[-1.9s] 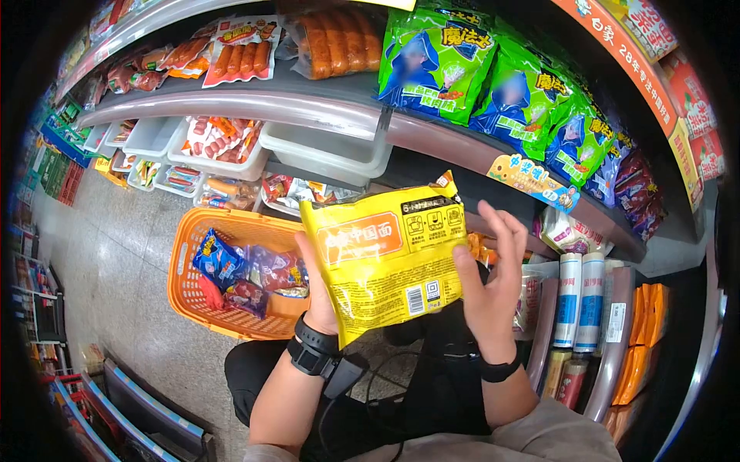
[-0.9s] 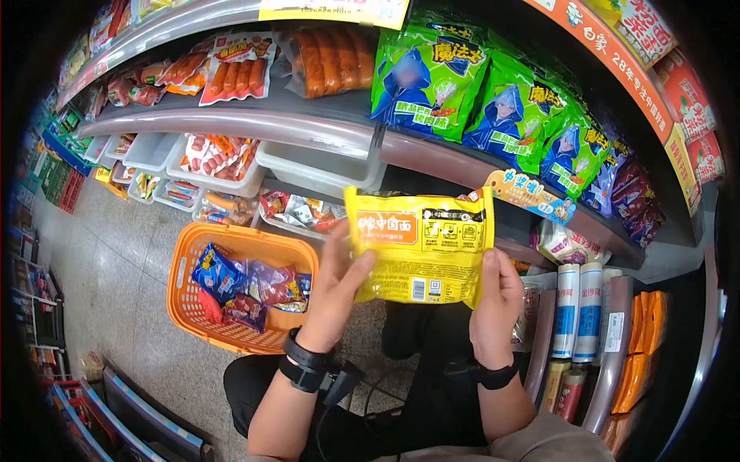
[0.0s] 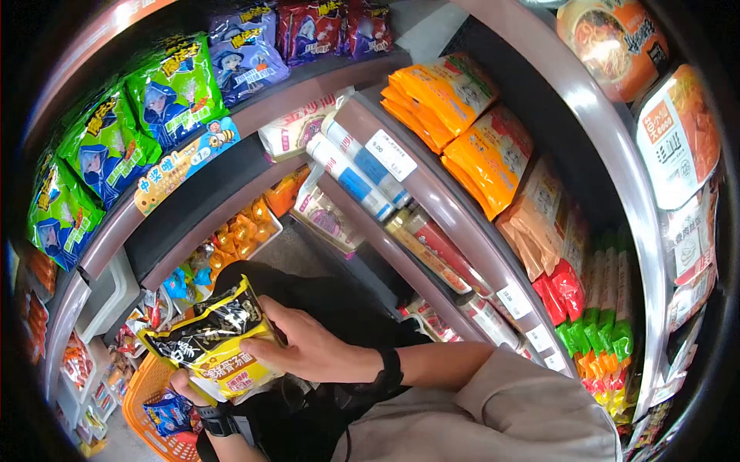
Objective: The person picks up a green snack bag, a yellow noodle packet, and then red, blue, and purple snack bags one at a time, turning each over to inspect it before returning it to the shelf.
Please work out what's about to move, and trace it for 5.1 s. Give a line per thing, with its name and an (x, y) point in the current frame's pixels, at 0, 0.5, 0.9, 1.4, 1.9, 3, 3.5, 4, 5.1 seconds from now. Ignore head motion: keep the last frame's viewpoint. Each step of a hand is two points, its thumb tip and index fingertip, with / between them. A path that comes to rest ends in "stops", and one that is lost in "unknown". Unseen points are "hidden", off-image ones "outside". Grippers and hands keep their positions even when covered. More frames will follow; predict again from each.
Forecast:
yellow noodle packet: (217, 343) (218, 311) (171, 317) (144, 337) (116, 370) hidden hidden hidden hidden
left hand: (176, 374)/(187, 329) (185, 342)/(197, 324) (159, 380)/(147, 334) (145, 381)/(138, 365) (121, 413)/(107, 394) (111, 439)/(107, 430) (111, 433)/(106, 423) (149, 418)/(144, 402) (124, 413)/(121, 413)
right hand: (248, 348)/(243, 310) (242, 319)/(235, 285) (212, 334)/(199, 295) (179, 363)/(160, 313) (148, 391)/(128, 353) unknown

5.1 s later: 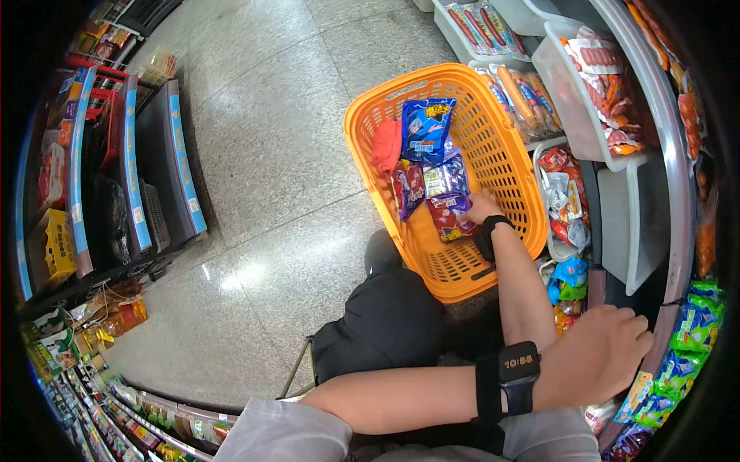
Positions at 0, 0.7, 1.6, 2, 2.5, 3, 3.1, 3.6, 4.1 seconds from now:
red and purple snack bag: (451, 215) (634, 319) (672, 317) (671, 319) (675, 314) (679, 306) (677, 309) (677, 314) (682, 326)
left hand: (627, 369)/(631, 352) (616, 298)/(610, 269) (629, 344)/(651, 278) (632, 333)/(651, 275) (638, 303)/(648, 271) (643, 297)/(651, 263) (647, 302)/(652, 279) (628, 300)/(625, 300) (642, 311)/(641, 308)
right hand: (459, 220)/(468, 197) (649, 303)/(675, 281) (674, 313)/(669, 290) (675, 309)/(671, 287) (674, 303)/(670, 281) (677, 309)/(674, 286) (677, 308)/(675, 286) (677, 314)/(677, 290) (680, 319)/(680, 299)

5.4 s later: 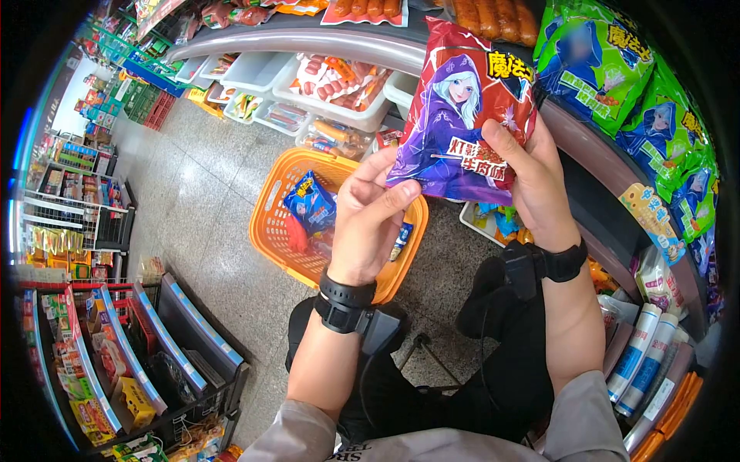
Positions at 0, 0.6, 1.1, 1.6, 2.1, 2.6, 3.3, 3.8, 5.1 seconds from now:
red and purple snack bag: (466, 113) (393, 139) (415, 152) (435, 145) (448, 136) (417, 135) (392, 150) (408, 149) hidden
left hand: (416, 184)/(408, 147) (416, 178)/(413, 150) (401, 176)/(408, 155) (429, 204)/(416, 146) (427, 193)/(392, 133) (399, 188)/(421, 161) (359, 176)/(373, 156) (396, 188)/(395, 175) (467, 274)/(486, 239)
right hand: (492, 121)/(489, 98) (421, 206)/(428, 161) (482, 130)/(456, 123) (498, 118)/(475, 114) (507, 116)/(484, 115) (426, 184)/(419, 164) (434, 178)/(458, 124) (477, 180)/(506, 107) unknown

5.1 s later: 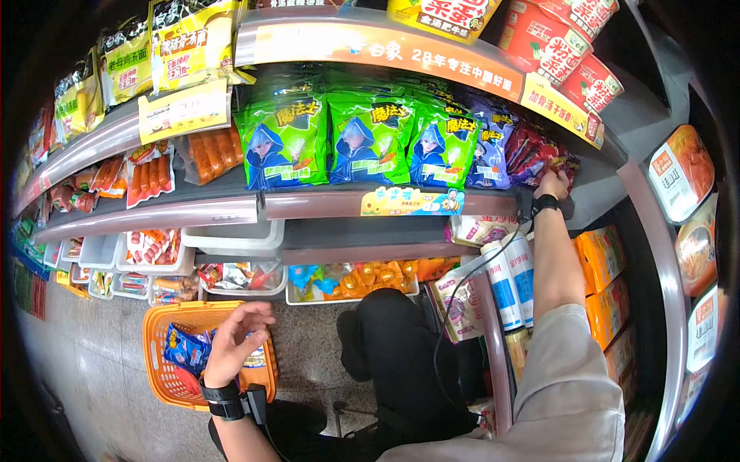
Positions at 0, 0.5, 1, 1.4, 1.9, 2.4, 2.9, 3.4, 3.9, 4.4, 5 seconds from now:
red and purple snack bag: (548, 165) (493, 169) stops
red and purple snack bag: (215, 378) (215, 378) (215, 378) (217, 376) (223, 381) (169, 300) (206, 299) (190, 299) (198, 313) (210, 299) (220, 297)
left hand: (267, 336)/(267, 309) (240, 314)/(238, 301) (175, 358)/(170, 355) (238, 388)/(226, 373) (236, 380)/(233, 380) (164, 323)/(159, 312) (163, 304)/(172, 286) (150, 304)/(159, 289) (143, 300)/(155, 281) (203, 313)/(200, 292) (217, 317)/(209, 290)
right hand: (552, 172)/(560, 171) (529, 145)/(536, 142) (205, 323)/(194, 314) (223, 367)/(222, 366) (227, 347)/(226, 347) (182, 290)/(180, 285) (228, 305)/(220, 282) (183, 285)/(182, 266) (194, 289)/(191, 285) (214, 262)/(208, 263) (232, 249)/(223, 248)

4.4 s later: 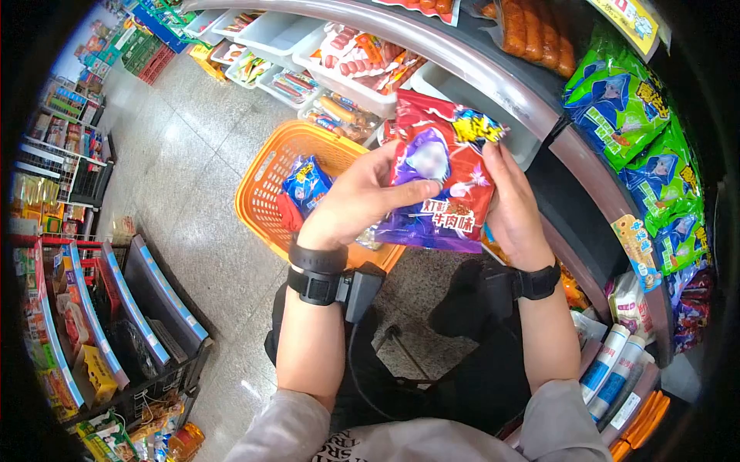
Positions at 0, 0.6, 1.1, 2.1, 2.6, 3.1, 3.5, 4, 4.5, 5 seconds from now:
red and purple snack bag: (445, 173) (455, 180) (428, 134) (461, 141) (428, 120) (448, 129) (459, 120) (406, 134) (455, 140) (675, 268)
left hand: (435, 187)/(437, 155) (443, 202)/(449, 161) (427, 168)/(417, 123) (441, 182)/(422, 123) (428, 153)/(431, 134) (443, 184)/(437, 143) (438, 165)/(418, 125) (431, 168)/(429, 146) (416, 171)/(412, 138) (470, 192)/(480, 138)
right hand: (492, 142)/(467, 133) (511, 144)/(493, 132) (473, 166)/(456, 150) (480, 159)/(473, 129) (472, 170)/(460, 141) (477, 164)/(463, 144) (481, 157)/(471, 137) (436, 192)/(441, 151) (465, 170)/(492, 135) (655, 255)/(674, 230)

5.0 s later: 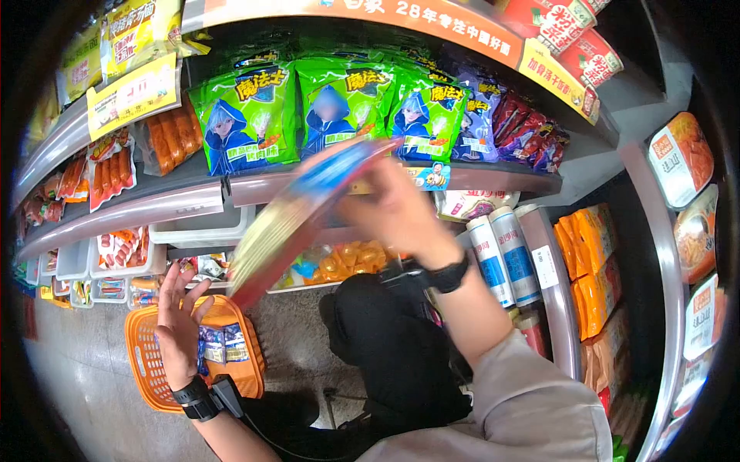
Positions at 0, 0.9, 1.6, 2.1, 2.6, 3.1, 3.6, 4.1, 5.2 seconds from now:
red and purple snack bag: (306, 214) (532, 134) (532, 136) (498, 160) hidden hidden hidden hidden hidden
blue snack bag: (158, 361) (158, 361) (158, 361) (158, 361) (158, 361) (158, 361) (158, 361) (158, 361) (174, 339)
left hand: (157, 328)/(175, 265) (165, 319)/(184, 279) (193, 320)/(190, 285) (131, 331)/(130, 315) (134, 344)/(134, 335) (265, 370)/(250, 333) (405, 401)/(403, 397) outside/(269, 447) (172, 348)/(163, 337)
right hand: (330, 202)/(330, 161) (540, 145)/(544, 141) (545, 145)/(557, 148) (382, 126)/(387, 111) (238, 359)/(235, 357) (118, 370)/(115, 367) (80, 272)/(81, 269) (106, 264)/(107, 266) (177, 302)/(178, 292)

